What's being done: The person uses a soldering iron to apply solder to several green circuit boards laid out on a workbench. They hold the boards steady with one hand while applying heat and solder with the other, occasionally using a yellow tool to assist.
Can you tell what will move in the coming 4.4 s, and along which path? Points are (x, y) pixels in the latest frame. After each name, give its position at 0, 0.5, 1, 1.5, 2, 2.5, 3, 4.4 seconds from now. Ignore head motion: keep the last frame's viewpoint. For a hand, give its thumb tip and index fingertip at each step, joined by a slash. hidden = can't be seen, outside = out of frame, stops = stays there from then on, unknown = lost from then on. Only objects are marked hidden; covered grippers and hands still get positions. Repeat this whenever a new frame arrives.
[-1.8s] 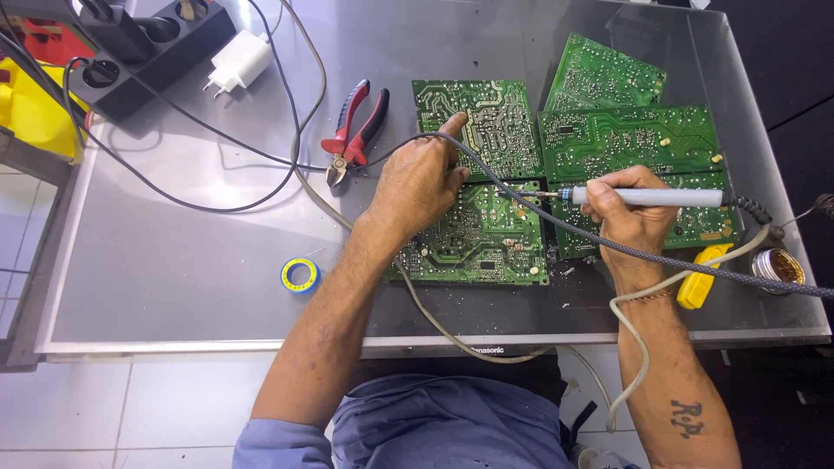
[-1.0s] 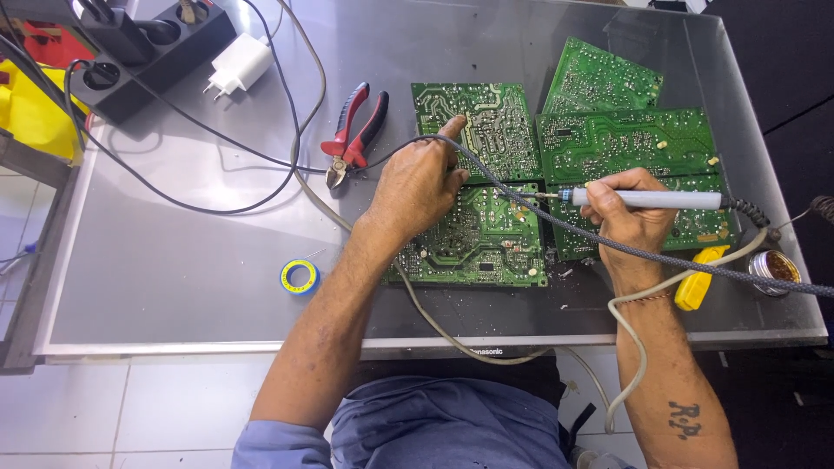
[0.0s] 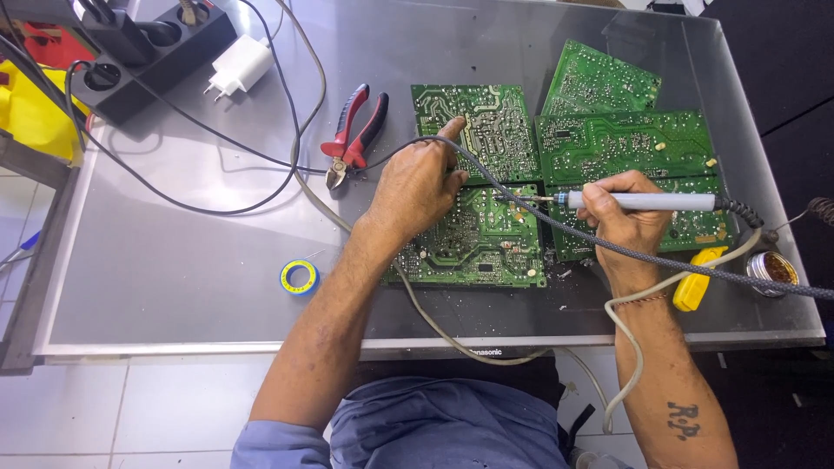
grey-blue soldering iron: (625, 201) (626, 203) (629, 203) (734, 281) (711, 342) (672, 341) (656, 334) (653, 331)
left hand: (459, 177)/(457, 129) (460, 177)/(458, 128) (460, 178)/(457, 132) (466, 177)/(462, 147) (464, 176)/(461, 120) (452, 173)/(461, 119) (459, 172)/(467, 119) (463, 172)/(458, 119)
right hand: (588, 186)/(596, 191) (588, 187)/(596, 191) (592, 187)/(598, 192) (707, 259)/(719, 279) (684, 322)/(685, 323) (648, 316)/(655, 319) (631, 309)/(639, 312) (627, 305)/(636, 308)

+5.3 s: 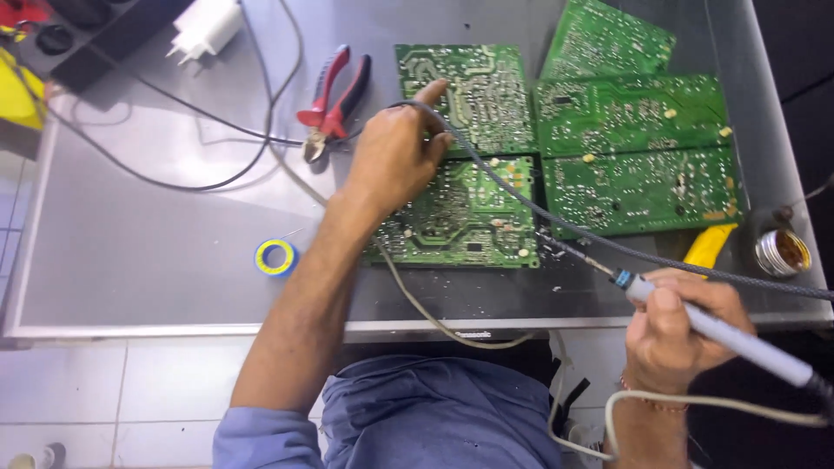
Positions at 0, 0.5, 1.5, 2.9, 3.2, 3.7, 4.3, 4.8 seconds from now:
grey-blue soldering iron: (688, 314) (664, 252) (718, 325) (675, 320) (684, 328) (678, 323) (679, 326) (698, 337)
left hand: (449, 138)/(444, 144) (451, 139)/(444, 81) (450, 139)/(438, 148) (448, 139)/(448, 99) (447, 139)/(446, 86) (448, 139)/(441, 143) (447, 139)/(439, 145) (448, 140)/(443, 138)
right hand: (663, 288)/(668, 292) (633, 232)/(640, 241) (692, 300)/(697, 304) (651, 293)/(656, 296) (658, 303)/(664, 308) (651, 296)/(658, 299) (652, 298)/(659, 301) (668, 312)/(676, 313)

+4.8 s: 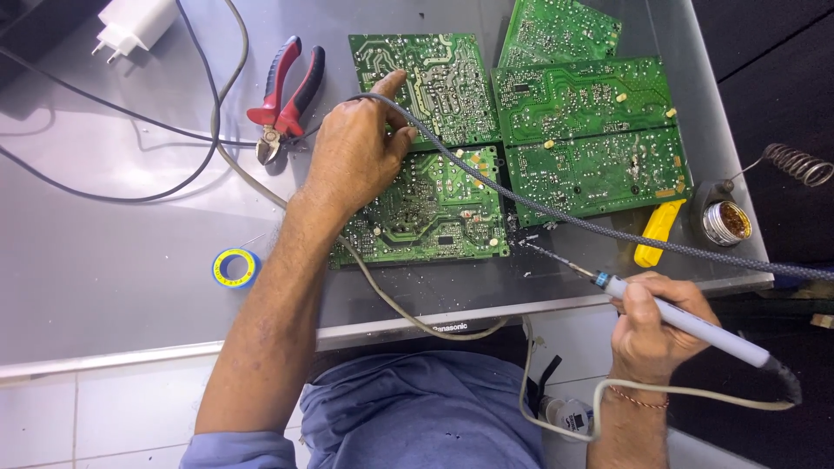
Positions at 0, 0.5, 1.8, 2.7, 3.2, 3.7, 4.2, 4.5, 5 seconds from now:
grey-blue soldering iron: (662, 310) (657, 257) (650, 296) (653, 300) (648, 298) (662, 304) (657, 264) (615, 197) (593, 187)
left hand: (412, 134)/(406, 132) (412, 134)/(400, 73) (410, 133)/(401, 71) (410, 134)/(403, 70) (407, 135)/(402, 71) (407, 135)/(402, 70) (410, 132)/(409, 105) (411, 129)/(406, 99) (430, 129)/(391, 148)
right hand: (634, 288)/(641, 289) (643, 250)/(644, 260) (628, 276)/(631, 280) (629, 282)/(632, 285) (622, 283)/(628, 287) (638, 284)/(642, 288) (625, 246)/(636, 248) (586, 183)/(589, 188) (566, 173)/(571, 179)

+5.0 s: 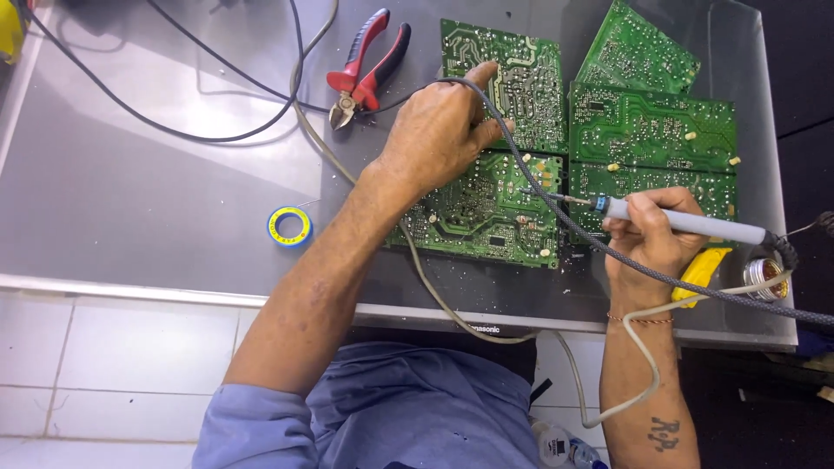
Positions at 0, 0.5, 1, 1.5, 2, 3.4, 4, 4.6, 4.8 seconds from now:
left hand: (512, 129)/(465, 140) (506, 131)/(471, 127) (501, 132)/(479, 106) (502, 132)/(458, 139) (501, 132)/(487, 76) (504, 132)/(467, 140) (502, 132)/(471, 132) stops

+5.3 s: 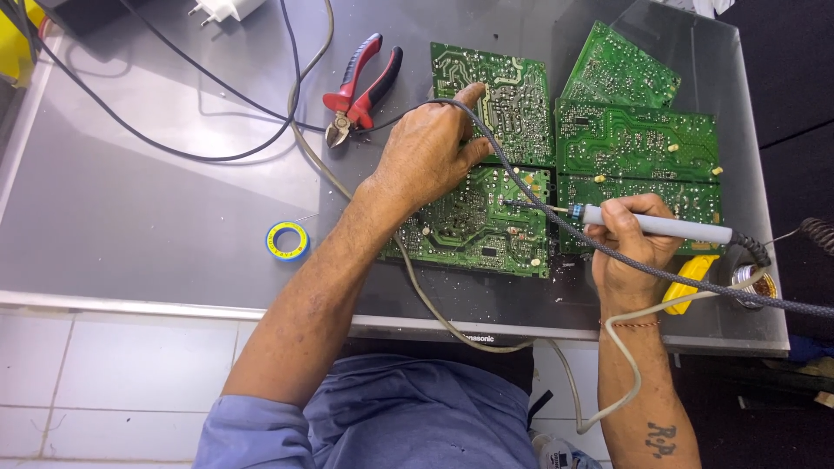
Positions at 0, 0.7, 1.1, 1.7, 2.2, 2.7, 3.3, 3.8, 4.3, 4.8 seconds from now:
grey-blue soldering iron: (633, 221) (636, 222) (730, 305) (695, 355) (682, 344) (688, 346) (688, 344) (684, 342) (715, 346) (665, 230)
left hand: (492, 147)/(457, 155) (489, 158)/(470, 147) (493, 152)/(488, 92) (497, 145)/(490, 90) (505, 146)/(492, 93) (504, 145)/(490, 90) (497, 147)/(485, 89) (495, 147)/(486, 88) (494, 147)/(485, 88) (497, 138)/(473, 82)
right hand: (610, 203)/(612, 211) (613, 203)/(613, 210) (696, 285)/(705, 289) (669, 335)/(677, 336) (658, 327)/(662, 325) (661, 330)/(667, 327) (662, 326)/(667, 324) (655, 325)/(661, 320) (682, 326)/(693, 330) (636, 213)/(643, 220)

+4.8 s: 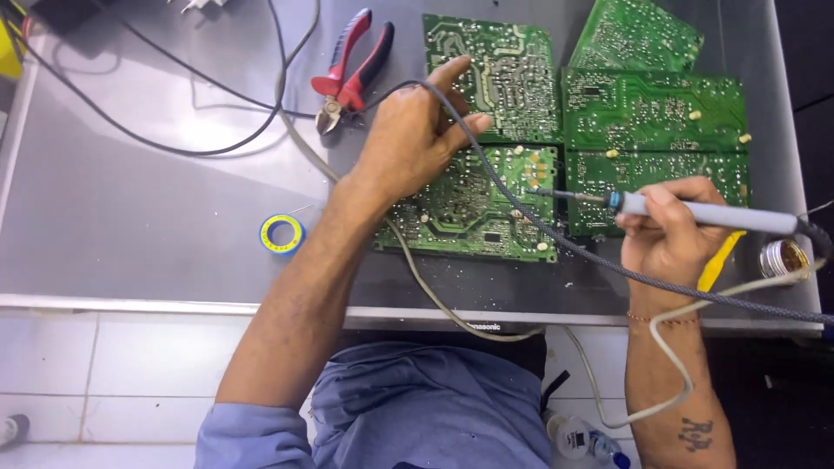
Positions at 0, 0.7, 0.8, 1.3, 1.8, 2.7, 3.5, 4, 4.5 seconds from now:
grey-blue soldering iron: (682, 211) (643, 187) stops
right hand: (649, 192)/(657, 200) (614, 172)/(613, 175) (613, 172)/(613, 178) (612, 172)/(613, 177) (610, 168)/(611, 173) (608, 164)/(611, 171) (609, 165)/(612, 171) stops

